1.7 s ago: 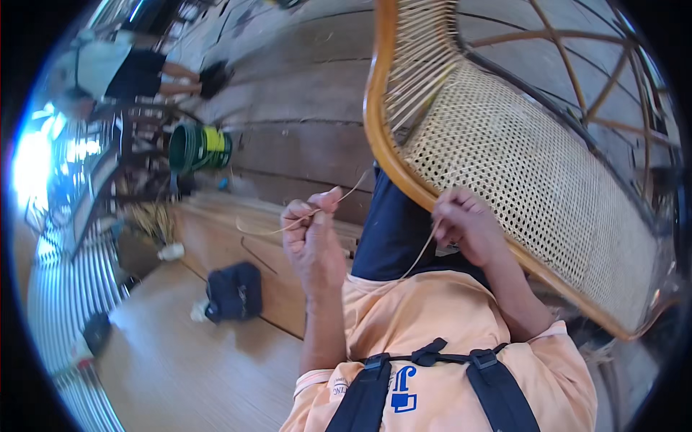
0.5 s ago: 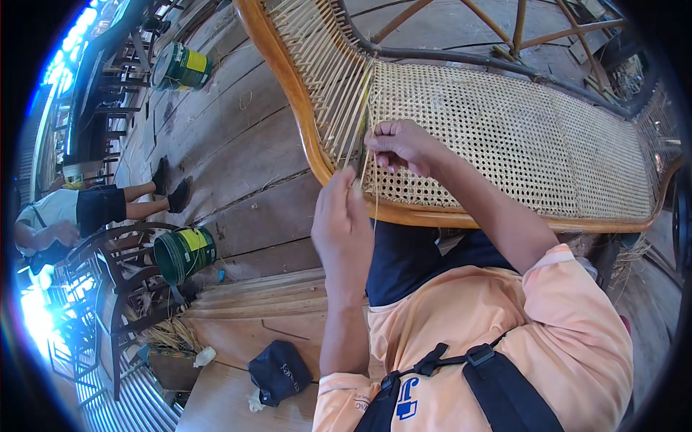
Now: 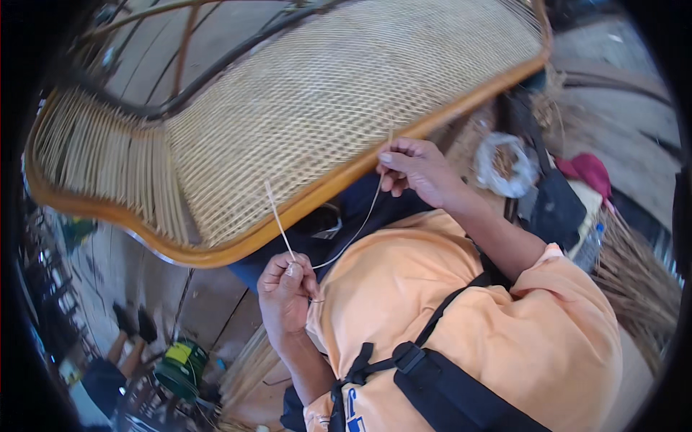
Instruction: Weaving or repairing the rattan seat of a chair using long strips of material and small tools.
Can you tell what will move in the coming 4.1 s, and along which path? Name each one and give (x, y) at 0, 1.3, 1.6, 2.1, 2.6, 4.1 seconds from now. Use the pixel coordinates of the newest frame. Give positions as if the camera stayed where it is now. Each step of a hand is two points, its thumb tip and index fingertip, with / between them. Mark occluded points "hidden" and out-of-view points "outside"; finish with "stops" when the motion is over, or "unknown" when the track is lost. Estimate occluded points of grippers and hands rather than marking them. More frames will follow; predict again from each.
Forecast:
thin rattan strip: (337, 256) (398, 184) (411, 180) (413, 178) (413, 178) (358, 192)
hammer with dark blue grip: hidden (475, 212) (478, 224) (492, 218) stops
black-handled pruning shears: hidden (476, 252) (476, 252) (468, 255) (486, 218) (486, 218)
left hand: (293, 265)/(300, 260) (376, 201)/(378, 204) (380, 201)/(384, 200) (389, 198)/(387, 205) (393, 200)/(390, 209) (277, 277)/(278, 280)
right hand: (383, 154)/(381, 159) (477, 222)/(478, 212) (474, 224)/(476, 215) (438, 284)/(437, 280) (447, 250)/(450, 241) (419, 283)/(418, 276)

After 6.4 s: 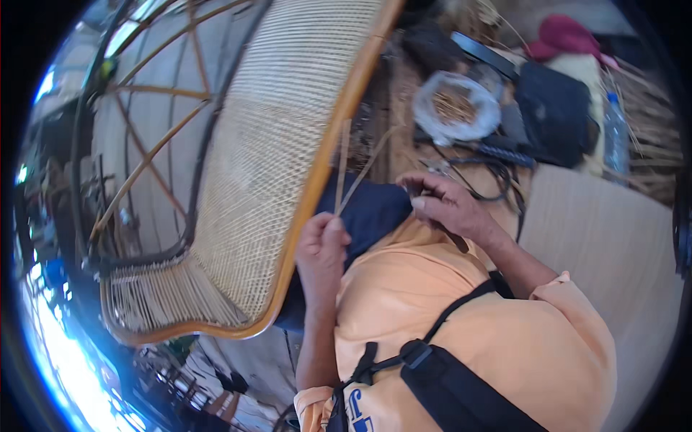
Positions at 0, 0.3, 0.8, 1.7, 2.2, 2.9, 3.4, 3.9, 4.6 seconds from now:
thin rattan strip: (346, 201) (334, 199) (294, 226) (320, 257) (343, 228) (307, 289) (316, 302) (304, 291) (282, 259)
small dark knife: (441, 221) (371, 225) (350, 230) hidden hidden hidden hidden hidden hidden
left hand: (335, 221)/(339, 221) (316, 238)/(317, 238) (301, 259)/(306, 255) (320, 295)/(319, 291) (339, 252)/(337, 250) (320, 325)/(328, 328) (289, 313)/(294, 309) (294, 284)/(315, 283) (278, 258)/(289, 249)
right hand: (415, 207)/(403, 185) (332, 243)/(319, 229) (303, 270)/(294, 255) (388, 158)/(394, 158) (367, 232)/(364, 230) (294, 184)/(290, 187) (281, 236)/(281, 238) (259, 244)/(258, 242) (269, 240)/(264, 236)

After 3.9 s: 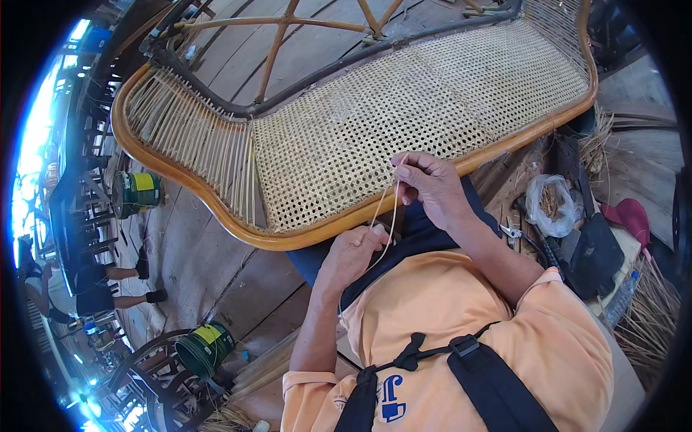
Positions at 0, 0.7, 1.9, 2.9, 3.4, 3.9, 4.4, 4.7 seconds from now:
thin rattan strip: (388, 240) (396, 198) (429, 213) (432, 162) (453, 185) (484, 179) (482, 168) (483, 165)
small glue applicator stick: hidden hidden hidden hidden (544, 132) (542, 131) (540, 145) (501, 166)
left hand: (381, 227)/(387, 242) (395, 195)/(402, 196) (416, 161)/(417, 160) (433, 165)/(428, 161) (452, 180)/(449, 177) (485, 180)/(483, 182) (483, 173)/(481, 174) (482, 170)/(480, 173)
right hand: (401, 169)/(394, 167) (405, 174)/(403, 168) (504, 149)/(505, 145) (551, 132)/(551, 130) (547, 135)/(546, 135) (547, 132)/(547, 134) (546, 148)/(544, 148) (514, 169)/(509, 170)

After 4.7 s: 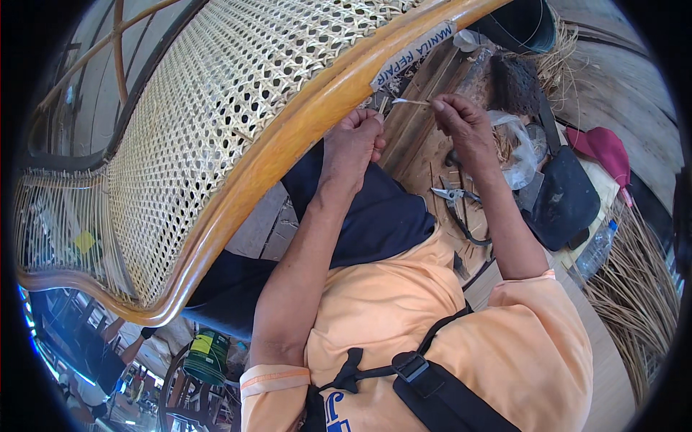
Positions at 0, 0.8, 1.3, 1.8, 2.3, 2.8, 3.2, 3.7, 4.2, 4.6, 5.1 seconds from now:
thin rattan strip: (382, 108) (383, 107) (381, 109) (287, 345) (139, 364) (131, 345) (127, 332) (123, 318) (167, 336) (162, 331) (97, 351)
left hand: (381, 116)/(380, 119) (380, 120)/(381, 116) (380, 119)/(381, 116) (289, 343)/(290, 338) (106, 329)/(102, 324) (74, 379)/(75, 372) (88, 336)/(89, 329) (124, 327)/(122, 323) (149, 335)/(147, 332) (155, 334)/(151, 332) (92, 291)/(90, 291)
right hand: (436, 104)/(430, 106) (423, 107)/(422, 102) (423, 109)/(421, 106) (499, 63)/(496, 53) (491, 75)/(487, 61) (477, 52)/(475, 45) (491, 40)/(488, 38) (465, 167)/(474, 173) (141, 175)/(153, 160) (112, 178)/(114, 171) (125, 185)/(123, 186)

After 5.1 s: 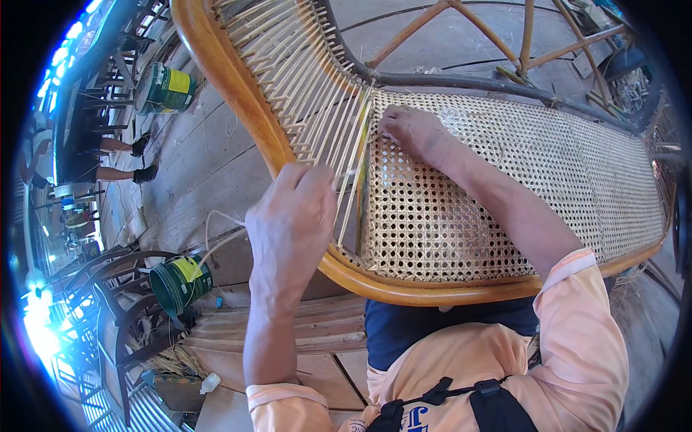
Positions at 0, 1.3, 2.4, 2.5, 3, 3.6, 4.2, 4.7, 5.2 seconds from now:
thin rattan strip: (227, 240) (244, 126) (257, 118) (261, 116) hidden hidden hidden hidden (373, 133)
left hand: (326, 188)/(325, 185) (368, 106)/(362, 108) (369, 123)/(367, 126) (374, 127)/(371, 129) (389, 124)/(384, 125) (395, 124)/(388, 122) (377, 116)/(368, 114) (378, 118)/(371, 116) (326, 221)/(322, 197)
right hand: (392, 132)/(384, 129) (451, 113)/(447, 105) (445, 112)/(443, 105) (444, 111)/(443, 104) (447, 103)/(446, 104) (442, 115)/(436, 112) (406, 130)/(397, 130) (376, 130)/(377, 127) (370, 131)/(374, 137)

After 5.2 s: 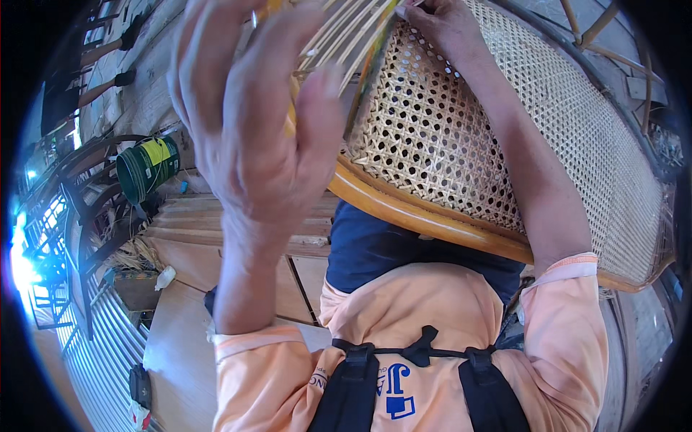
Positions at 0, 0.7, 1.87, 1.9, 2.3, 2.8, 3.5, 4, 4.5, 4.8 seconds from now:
thin rattan strip: (402, 10) (425, 1) (449, 1) (448, 2) outside outside outside outside outside (483, 4)
wooden chair with woven cane panel: (546, 119) (524, 108) (523, 101) (522, 98) (518, 87) (520, 89) (515, 85) (516, 83) (515, 83) (525, 88)
left hand: (312, 65)/(318, 18) (329, 121)/(283, 84) (332, 131)/(283, 93) (332, 131)/(283, 93) (334, 137)/(286, 97) (336, 137)/(299, 98) (328, 138)/(295, 99) (319, 143)/(291, 101) (319, 150)/(293, 104) (323, 164)/(300, 115)
right hand: (400, 7)/(403, 15) (408, 6)/(413, 10) (412, 12)/(419, 12) (412, 12)/(419, 12) (415, 8)/(424, 15) (415, 9)/(428, 17) (410, 10)/(421, 13) (411, 7)/(421, 12) (399, 9)/(408, 10) (402, 21)/(413, 23)

